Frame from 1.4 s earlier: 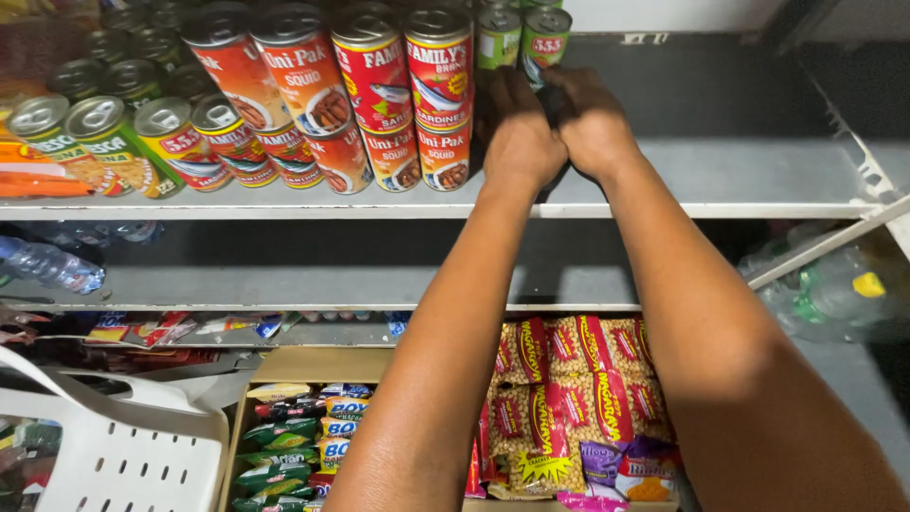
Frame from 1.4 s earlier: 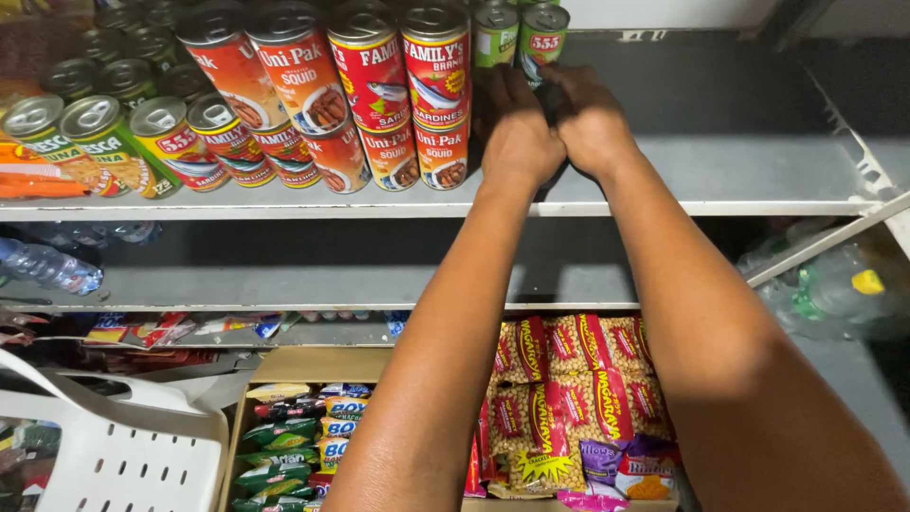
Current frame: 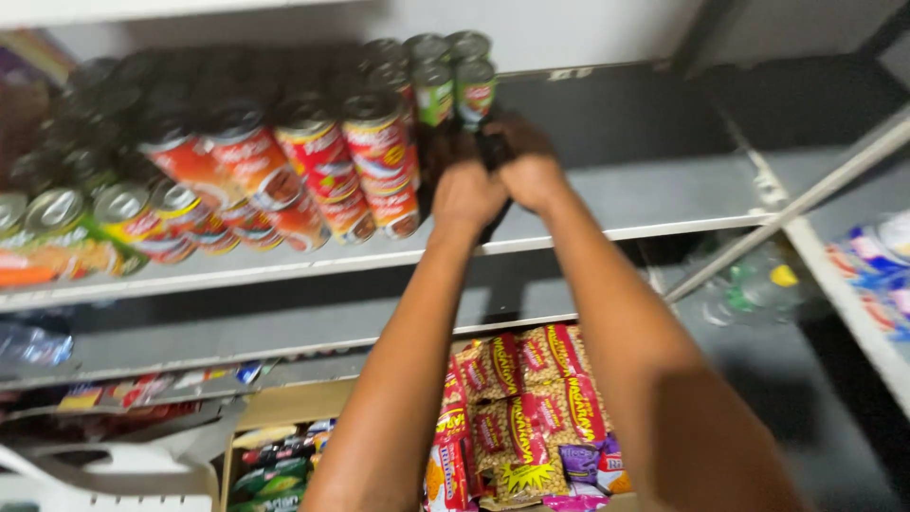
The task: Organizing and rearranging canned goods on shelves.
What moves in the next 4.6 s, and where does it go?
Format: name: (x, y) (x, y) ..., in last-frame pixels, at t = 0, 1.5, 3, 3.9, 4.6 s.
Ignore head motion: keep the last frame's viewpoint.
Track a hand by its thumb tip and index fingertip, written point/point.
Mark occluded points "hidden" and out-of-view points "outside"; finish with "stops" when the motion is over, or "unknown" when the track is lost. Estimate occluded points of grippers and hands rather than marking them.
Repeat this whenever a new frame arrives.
green Fresca tuna can: hidden hidden (742, 491) (455, 180) (434, 161)
green Fresco sardines can: hidden hidden (774, 447) (504, 182) (476, 152)
left hand: (504, 164)/(474, 141) outside (666, 423)/(662, 399) (488, 224)/(471, 205) (506, 208)/(458, 187)

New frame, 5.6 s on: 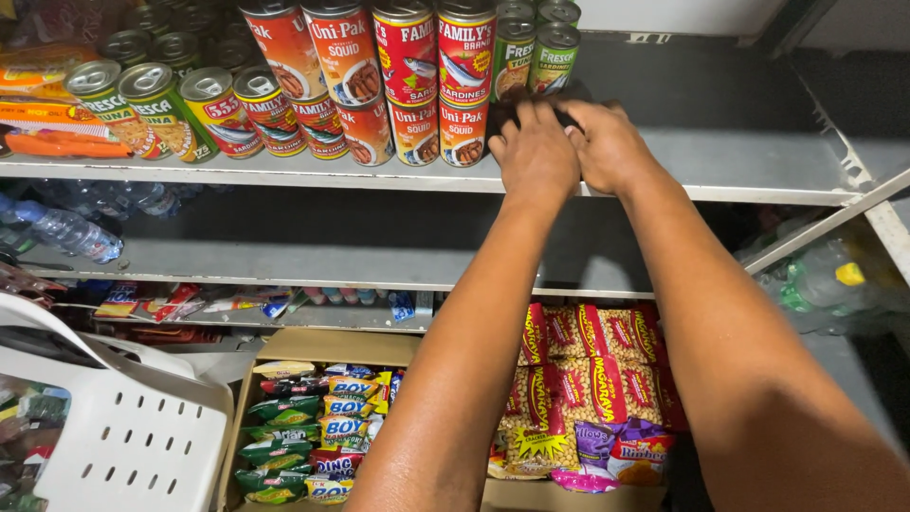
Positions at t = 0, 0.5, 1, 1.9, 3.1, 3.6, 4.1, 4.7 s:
green Fresca tuna can: (513, 58) (513, 65) (498, 47) stops
yellow and red 555 can: hidden hidden hidden hidden hidden hidden outside (511, 101)
green sardines can with dark lid: hidden hidden hidden outside outside hidden outside (565, 108)
left hand: (573, 133)/(540, 105) (568, 138)/(539, 109) (561, 142)/(539, 123) outside unknown
right hand: (566, 130)/(555, 102) (565, 134)/(556, 105) (573, 126)/(555, 112) outside outside unknown

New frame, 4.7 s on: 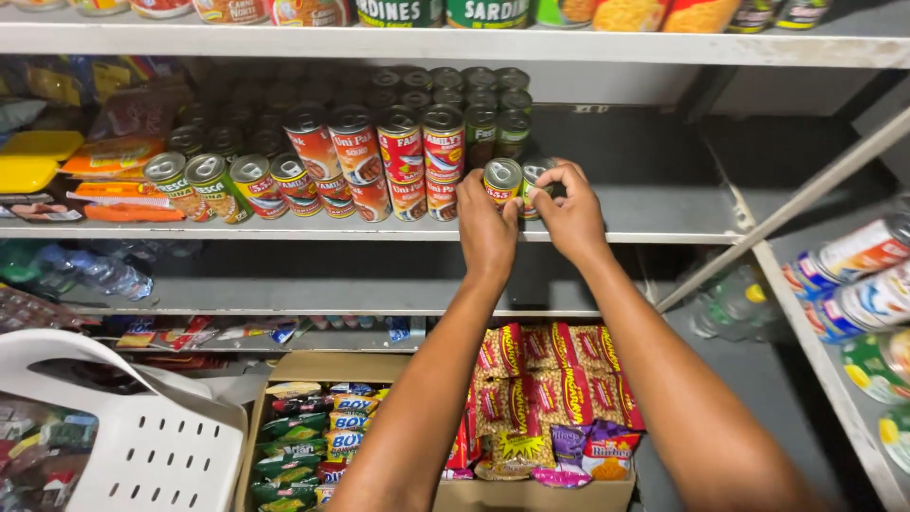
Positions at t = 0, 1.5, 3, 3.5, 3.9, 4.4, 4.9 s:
yellow and red 555 can: (500, 185) (489, 155) (481, 147) stops
green sardines can with dark lid: (537, 185) (523, 156) (517, 147) stops
left hand: (516, 203)/(484, 170) (524, 209)/(497, 172) (522, 220)/(507, 205) (653, 305)/(669, 261) outside outside outside
right hand: (533, 192)/(540, 183) (540, 198)/(528, 178) (532, 200)/(545, 171) (688, 314)/(712, 276) outside outside outside

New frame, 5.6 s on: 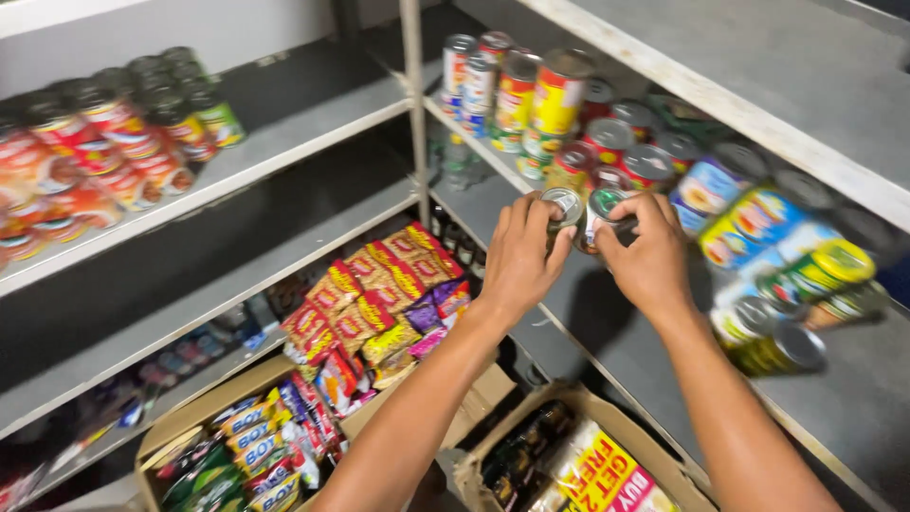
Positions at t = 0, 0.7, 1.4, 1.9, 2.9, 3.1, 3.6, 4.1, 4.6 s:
lime green can with silver lid: (560, 212) (178, 134) (168, 146) (172, 150) (180, 156) stops
white Century tuna can: (604, 216) (221, 127) (202, 134) (203, 138) (213, 141) stops
Young's Town sardines can: (742, 321) (742, 321) (742, 321) (742, 321) (742, 321) (742, 321) (742, 321) (717, 346) (721, 345)
dark olive can with plain lid: (782, 351) (782, 351) (782, 351) (782, 351) (782, 351) (782, 351) (782, 351) (756, 377) (759, 368)
left hand: (570, 232)/(553, 212) (205, 147)/(173, 134) (213, 174)/(187, 160) (212, 173)/(190, 164) (219, 178)/(208, 181) (237, 196)/(209, 178) (473, 305)/(461, 275) (706, 376)/(718, 329) (712, 370)/(727, 343)
right hand: (599, 227)/(618, 214) (228, 137)/(236, 125) (226, 159)/(225, 148) (227, 162)/(219, 152) (230, 163)/(222, 159) (246, 171)/(239, 167) (480, 305)/(482, 297) (756, 387)/(788, 375) (733, 374)/(775, 365)

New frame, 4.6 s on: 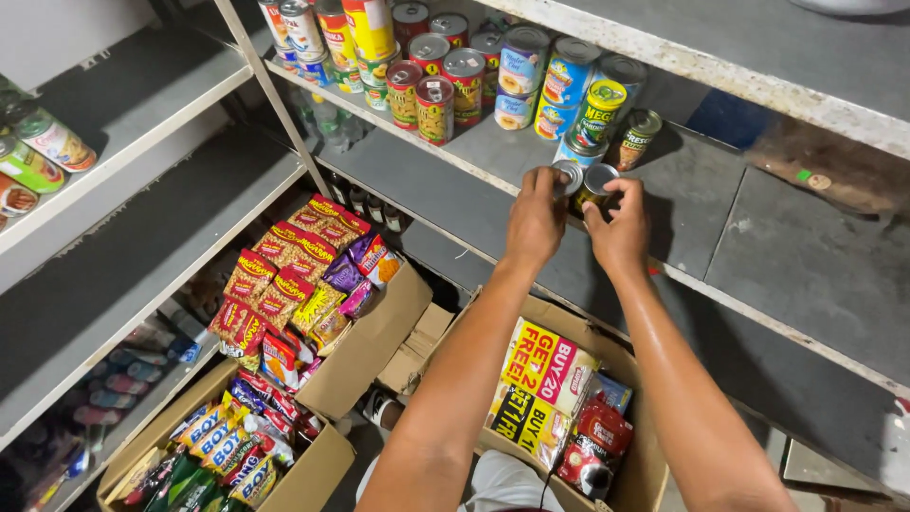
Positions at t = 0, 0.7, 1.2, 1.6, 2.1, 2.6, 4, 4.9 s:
Young's Town sardines can: (564, 182) (354, 142) (83, 82) (54, 75) (38, 82) (47, 85) (45, 85) outside
dark olive can with plain lid: (597, 191) (411, 146) (154, 84) (112, 73) (89, 71) (81, 70) (73, 72) (30, 58)
left hand: (561, 203)/(561, 174) (383, 169)/(364, 148) (137, 106)/(107, 91) (109, 93)/(69, 78) (121, 99)/(65, 78) (117, 103)/(83, 100) (126, 103)/(100, 98) (191, 113)/(181, 81)
right hand: (584, 206)/(610, 185) (421, 174)/(439, 145) (178, 106)/(175, 70) (130, 89)/(128, 54) (125, 96)/(127, 82) (129, 100)/(116, 89) (127, 102)/(110, 90) (218, 109)/(203, 87)

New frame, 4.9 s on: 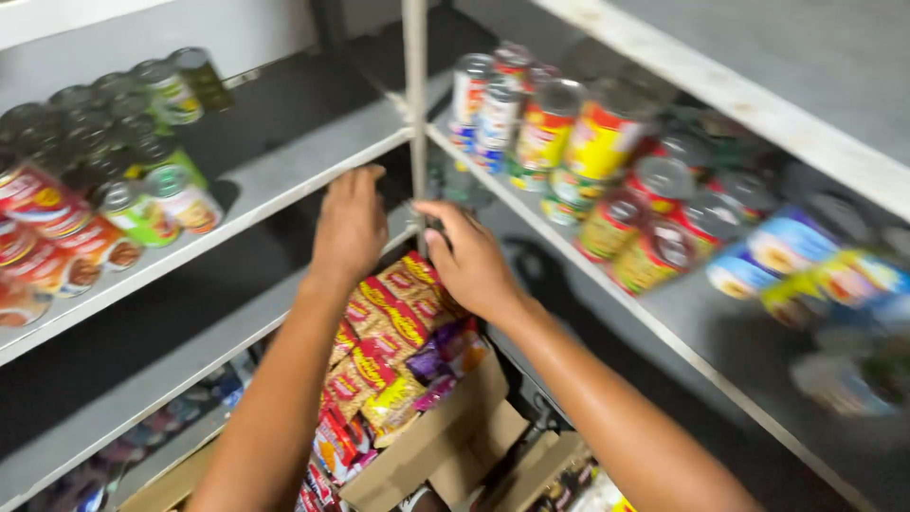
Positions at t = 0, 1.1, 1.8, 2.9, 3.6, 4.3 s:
green Mega can with yellow lid: hidden outside outside (252, 141) (214, 133) (197, 121)
green Fresca tuna can: hidden outside outside (288, 128) (252, 115) (226, 106)
left hand: (372, 205)/(376, 170) outside/(886, 333) outside (279, 157)/(231, 144) (266, 151)/(247, 144) (257, 135)/(229, 136)
right hand: (426, 232)/(417, 204) (890, 406)/outside outside (282, 145)/(295, 117) (270, 142)/(272, 134) (256, 134)/(249, 128)

